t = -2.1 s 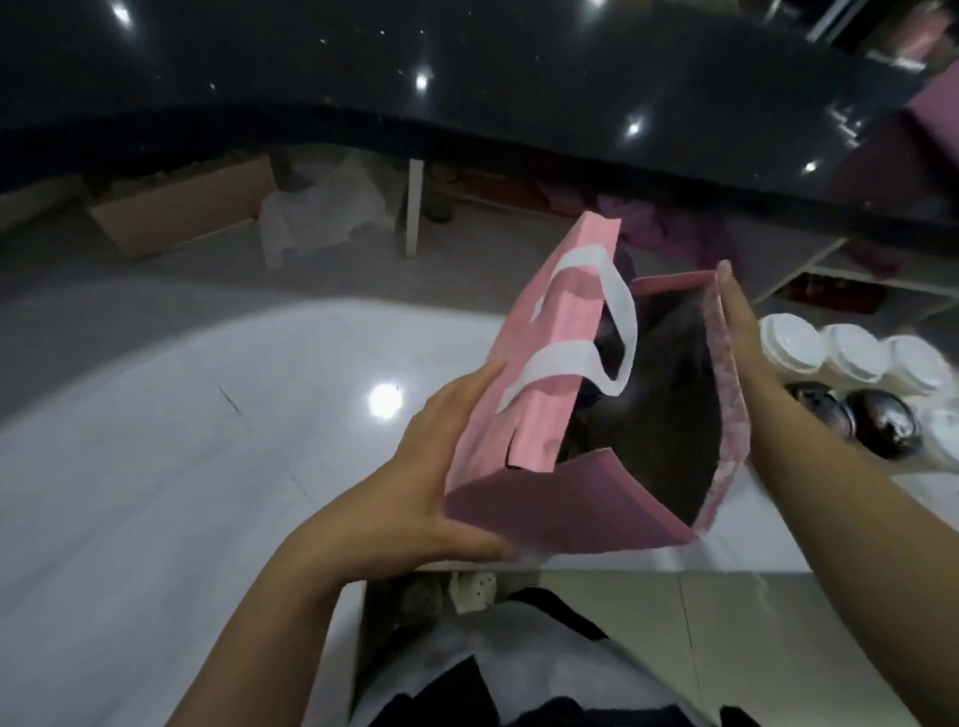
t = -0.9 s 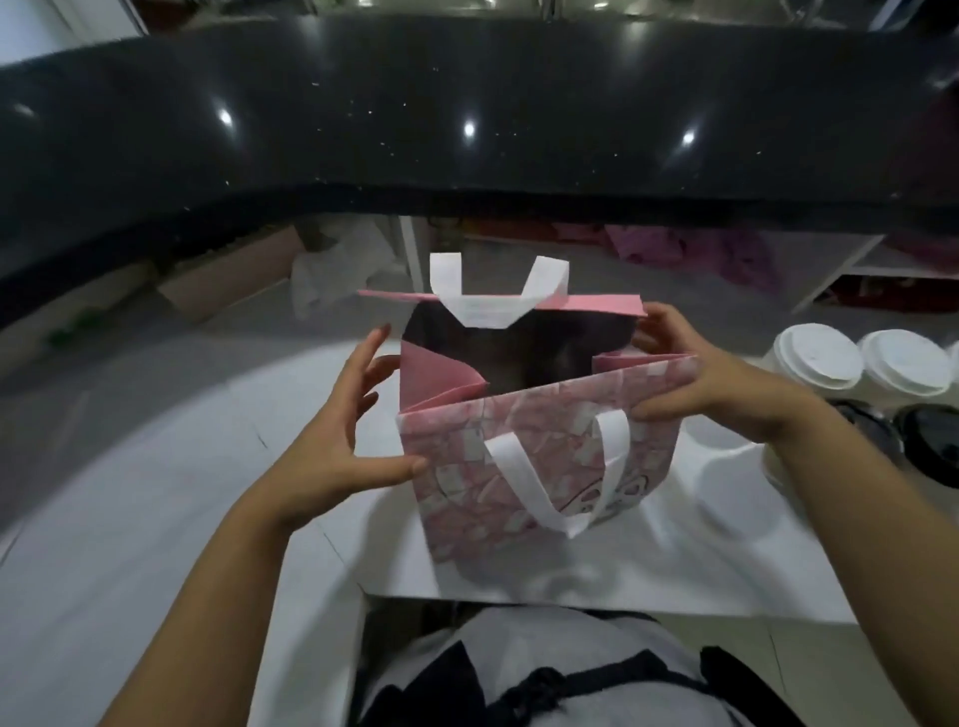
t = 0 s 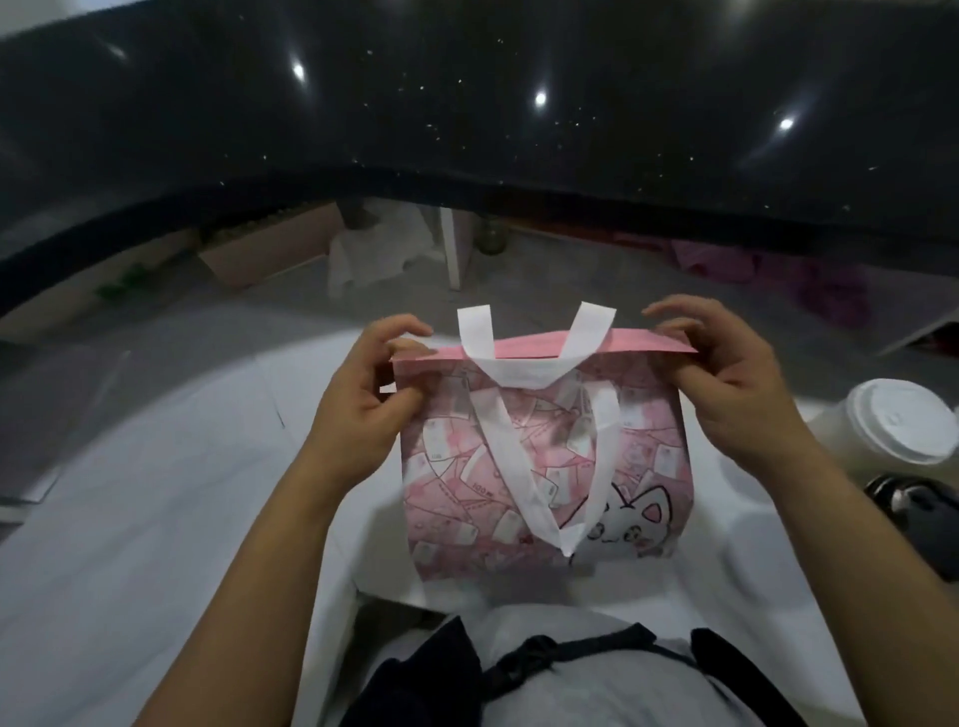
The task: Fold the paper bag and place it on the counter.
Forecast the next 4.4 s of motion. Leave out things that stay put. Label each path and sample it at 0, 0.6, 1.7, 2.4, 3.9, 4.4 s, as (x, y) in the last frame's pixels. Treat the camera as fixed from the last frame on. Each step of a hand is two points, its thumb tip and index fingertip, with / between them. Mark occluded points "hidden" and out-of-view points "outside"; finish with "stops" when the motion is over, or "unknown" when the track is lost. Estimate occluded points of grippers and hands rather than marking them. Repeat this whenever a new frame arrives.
pink patterned bag with white handles: (545, 450) (557, 500) (557, 548) (548, 490) (535, 501) (542, 477)
left hand: (420, 383)/(438, 337) (447, 465)/(478, 428) (428, 512)/(453, 485) (449, 343)/(465, 329) (438, 594)/(440, 583) (462, 443)/(492, 445)
right hand: (663, 359)/(646, 320) (652, 456)/(633, 415) (695, 504)/(671, 497) (695, 508)/(699, 510) (609, 662)/(610, 678) (639, 490)/(585, 473)

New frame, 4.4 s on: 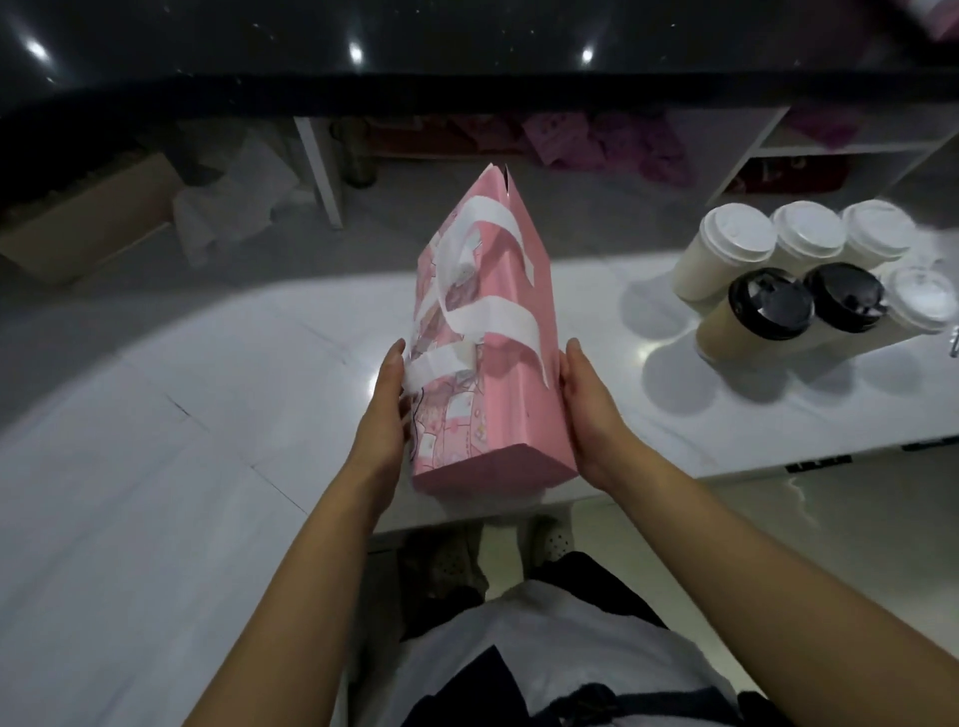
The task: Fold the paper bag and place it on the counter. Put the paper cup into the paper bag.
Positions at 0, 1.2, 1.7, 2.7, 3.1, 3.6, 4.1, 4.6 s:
pink patterned bag with white handles: (487, 352) outside outside outside outside stops
right hand: (572, 337)/(521, 348) outside outside outside outside outside outside outside

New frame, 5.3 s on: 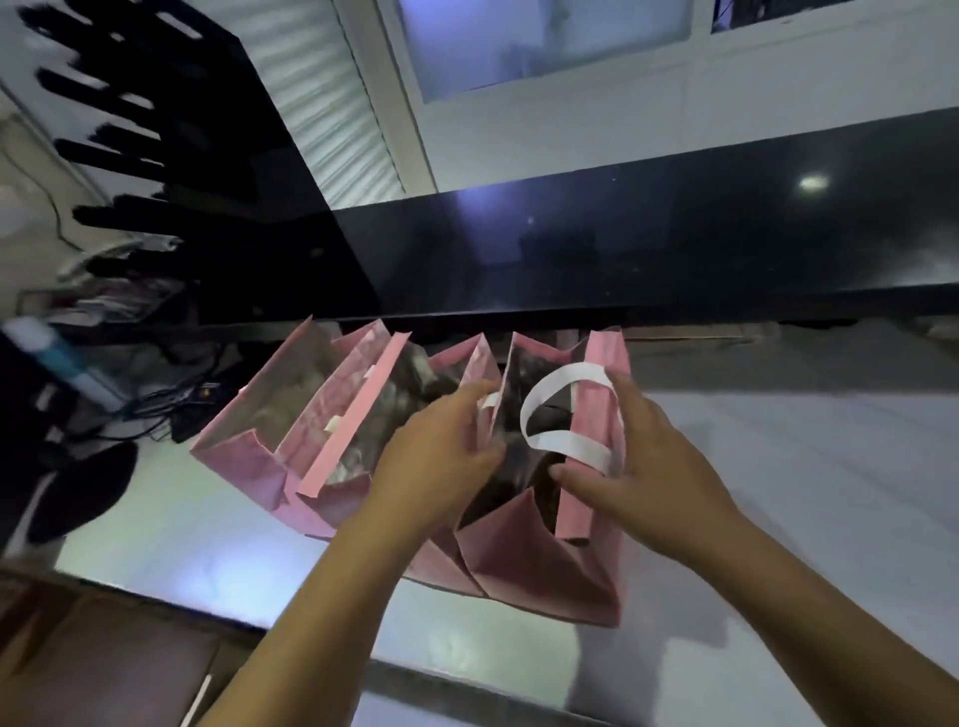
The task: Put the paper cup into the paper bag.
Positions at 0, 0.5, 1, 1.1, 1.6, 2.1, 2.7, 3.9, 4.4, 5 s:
pink patterned bag with cup tray: (551, 480) (567, 457) (613, 521) (668, 579) hidden hidden hidden hidden hidden hidden
left hand: (506, 439)/(502, 379) (503, 429)/(527, 393) (561, 481)/(593, 448) (606, 515)/(655, 486) unknown
right hand: (548, 466)/(604, 362) (582, 486)/(619, 360) (736, 551)/(750, 494) (832, 635)/(837, 594) unknown

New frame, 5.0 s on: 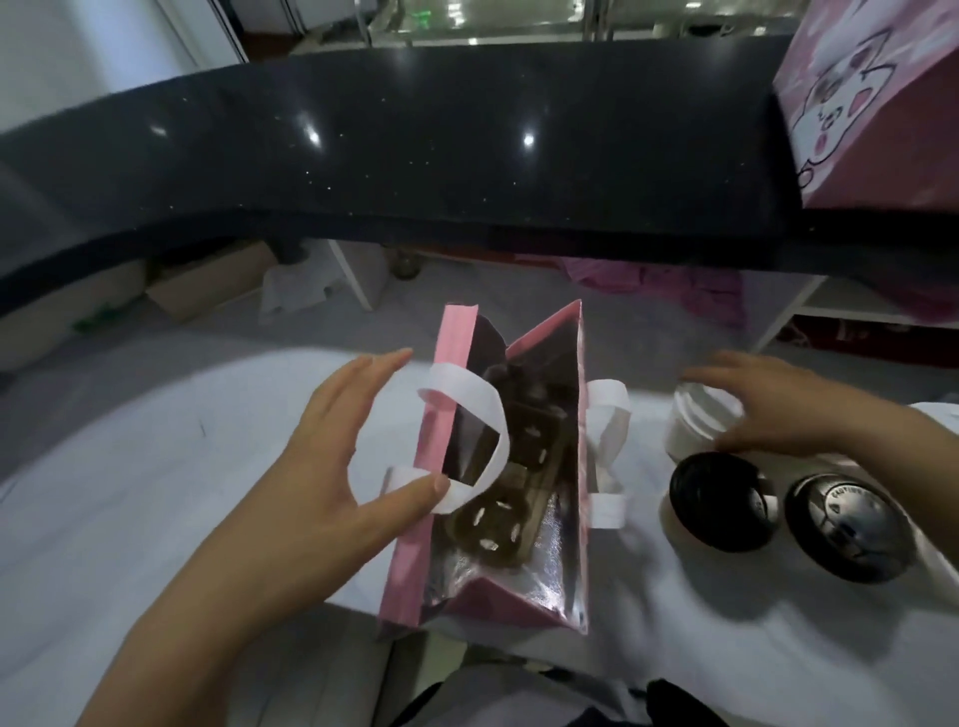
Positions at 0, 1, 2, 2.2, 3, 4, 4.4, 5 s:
pink patterned bag with cup tray: (498, 472) (507, 497) (542, 456) (540, 463) (530, 465) (522, 445) (547, 456) (528, 443)
paper cup with white lid: (701, 420) (505, 391) (489, 439) (475, 459) (483, 448) (457, 409) stops
paper cup with black lid: (719, 505) (719, 505) (719, 505) (719, 505) (719, 505) (703, 500) (688, 499) (437, 446)
left hand: (461, 487)/(419, 340) (392, 476)/(388, 419) (322, 507)/(310, 461) (326, 504)/(316, 461) (344, 469)/(335, 437) (325, 402)/(340, 368) (339, 524)/(307, 363) (296, 548)/(298, 344)
right hand: (708, 449)/(672, 372) (528, 472)/(408, 354) (516, 450)/(439, 438) (512, 464)/(429, 470) (503, 437)/(433, 436) (671, 522)/(696, 452) (660, 529)/(673, 450) (348, 487)/(381, 370)

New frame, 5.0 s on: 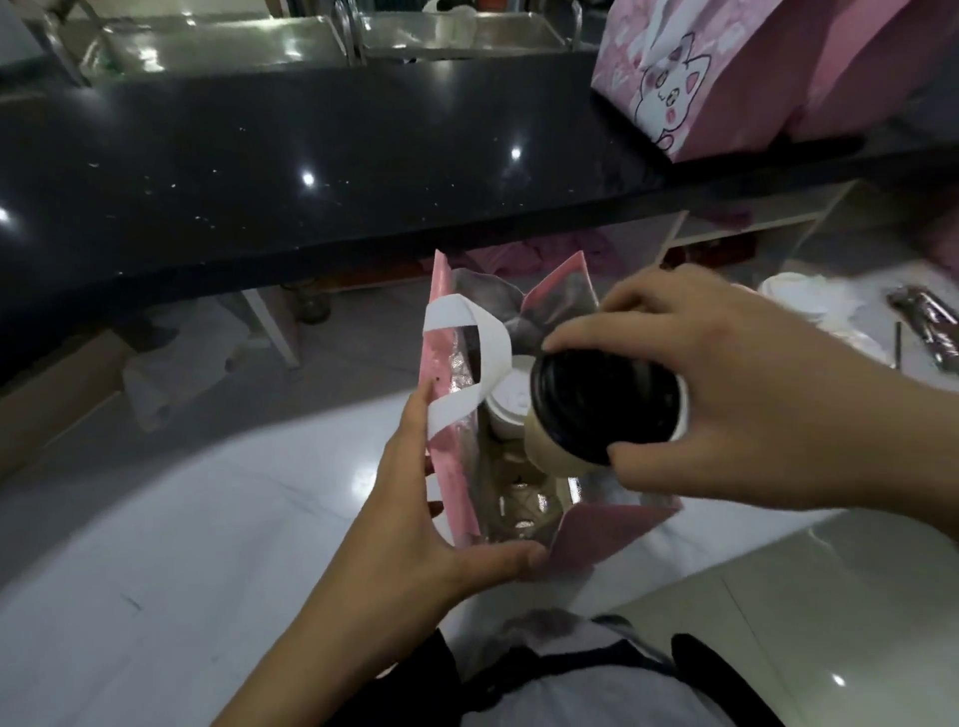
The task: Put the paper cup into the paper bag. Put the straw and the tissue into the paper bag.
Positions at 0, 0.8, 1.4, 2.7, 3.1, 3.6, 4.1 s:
pink patterned bag with cup tray: (524, 427) (545, 400) (557, 409) (536, 429) stops
paper cup with black lid: (599, 408) (524, 498) (537, 492) hidden hidden hidden hidden
left hand: (558, 565)/(439, 360) (530, 581)/(458, 383) (526, 573)/(454, 391) outside outside outside/(913, 306) (844, 310)/(838, 312)
right hand: (615, 457)/(548, 349) (558, 513)/(507, 470) (554, 512)/(509, 458) outside outside outside outside

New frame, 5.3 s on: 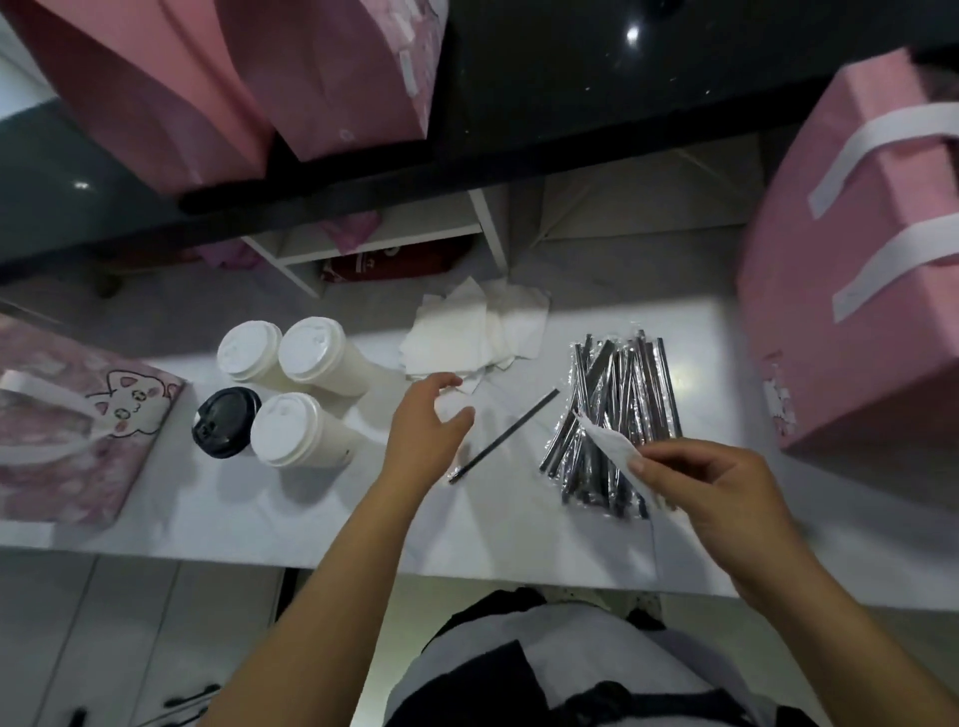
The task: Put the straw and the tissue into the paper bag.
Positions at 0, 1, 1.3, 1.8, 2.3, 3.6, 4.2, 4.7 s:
white tissue: (617, 454) (562, 490) (535, 472) (610, 527) (566, 470) (705, 498) (739, 503) (788, 507)
white tissue: (447, 342) (541, 399) (502, 394) (498, 405) (555, 461) (705, 498) (740, 503) (789, 507)
wrapped black straw: (503, 436) (503, 436) hidden hidden hidden (515, 416) (575, 385) (578, 395)
left hand: (470, 408)/(462, 381) (481, 373)/(490, 373) (462, 361)/(475, 356) (463, 404)/(496, 388) (529, 418)/(566, 422) (481, 458)/(491, 443) (568, 423)/(572, 407) (593, 425)/(577, 406)
right hand: (627, 464)/(627, 452) (585, 469)/(582, 464) (562, 439)/(565, 431) (632, 495)/(632, 487) (570, 444)/(567, 445) (747, 503)/(736, 492) (781, 513)/(778, 503) (823, 512)/(819, 506)

